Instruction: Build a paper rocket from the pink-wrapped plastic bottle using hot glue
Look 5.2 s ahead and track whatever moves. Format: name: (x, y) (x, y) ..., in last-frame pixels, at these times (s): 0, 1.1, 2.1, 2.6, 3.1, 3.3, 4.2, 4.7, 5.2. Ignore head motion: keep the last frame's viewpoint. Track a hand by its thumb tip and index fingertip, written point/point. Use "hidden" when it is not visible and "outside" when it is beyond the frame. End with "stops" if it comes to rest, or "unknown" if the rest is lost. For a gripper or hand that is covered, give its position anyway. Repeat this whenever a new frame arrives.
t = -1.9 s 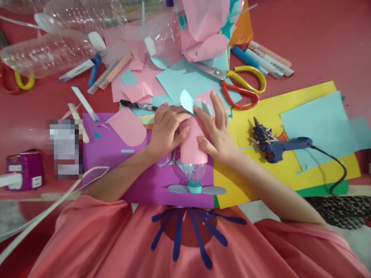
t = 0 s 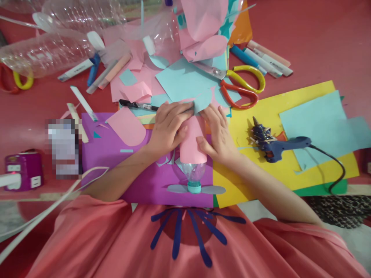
right hand: (195, 140)/(196, 106) (197, 138)/(189, 109) (196, 140)/(200, 102) (195, 139)/(202, 104) (197, 139)/(207, 104) (197, 138)/(198, 107) (192, 136)/(188, 110) (193, 137)/(189, 111) (191, 136)/(191, 107)

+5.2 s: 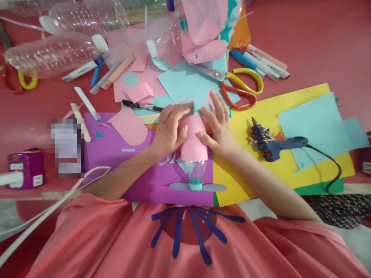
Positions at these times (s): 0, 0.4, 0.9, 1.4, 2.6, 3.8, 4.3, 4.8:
pink-wrapped plastic bottle: (194, 144) (194, 143) (194, 141) (196, 108) (192, 107) stops
rounded pink paper wing: (129, 127) (129, 127) (129, 127) (133, 127) (189, 137) (179, 147) (180, 156) (176, 163)
blue hot glue gun: (274, 146) (274, 146) (274, 146) (274, 146) (274, 146) (272, 145) (259, 142) (225, 138)
left hand: (185, 127)/(191, 112) (187, 128)/(193, 112) (190, 131)/(192, 111) (133, 120)/(123, 107) (189, 133)/(179, 131) (184, 135)/(170, 145) (190, 149)/(177, 153) (190, 154)/(169, 159)
right hand: (192, 136)/(192, 108) (195, 135)/(191, 112) (191, 171)/(186, 160) (194, 141)/(191, 118) (197, 133)/(203, 139) (277, 149)/(268, 134) (241, 155)/(240, 156) (219, 153)/(224, 156)

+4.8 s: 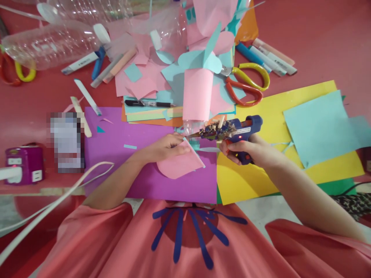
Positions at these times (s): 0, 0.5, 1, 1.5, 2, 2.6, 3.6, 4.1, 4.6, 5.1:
rounded pink paper wing: (180, 159) (180, 159) (181, 158) (182, 155) (182, 152) (180, 148) (179, 144) (178, 145) (178, 145) (179, 138)
blue hot glue gun: (232, 134) (230, 134) (233, 135) (237, 136) (242, 137) (247, 137) (253, 138) (253, 138) (252, 142) (302, 135)
left hand: (194, 150)/(172, 155) (192, 149)/(172, 154) (191, 148)/(174, 155) (190, 148)/(176, 155) (189, 144)/(176, 150) (184, 140)/(174, 147) (182, 135)/(170, 143) (183, 134)/(171, 142) (180, 130)/(165, 141) (176, 121)/(162, 138)
right hand: (224, 149)/(229, 153) (221, 150)/(229, 154) (225, 152)/(235, 155) (226, 153)/(239, 156) (228, 155)/(240, 156) (232, 154)/(245, 160) (236, 154)/(247, 158) (235, 155)/(246, 158) (237, 154)/(244, 160) (291, 136)/(299, 152)

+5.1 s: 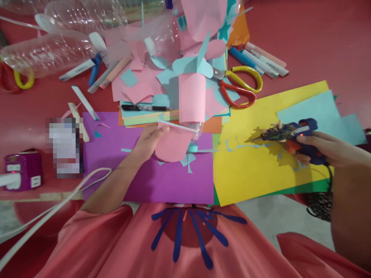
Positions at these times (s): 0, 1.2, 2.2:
pink-wrapped plastic bottle: (192, 104) (192, 104) (185, 122)
rounded pink paper wing: (173, 142) (184, 136) (210, 133)
blue hot glue gun: (294, 135) (287, 130) (287, 130)
left hand: (170, 125)/(159, 141) (167, 131)/(183, 135) (175, 129)/(174, 112)
right hand: (284, 136)/(293, 152) (189, 138)/(197, 144) (212, 129)/(204, 125)

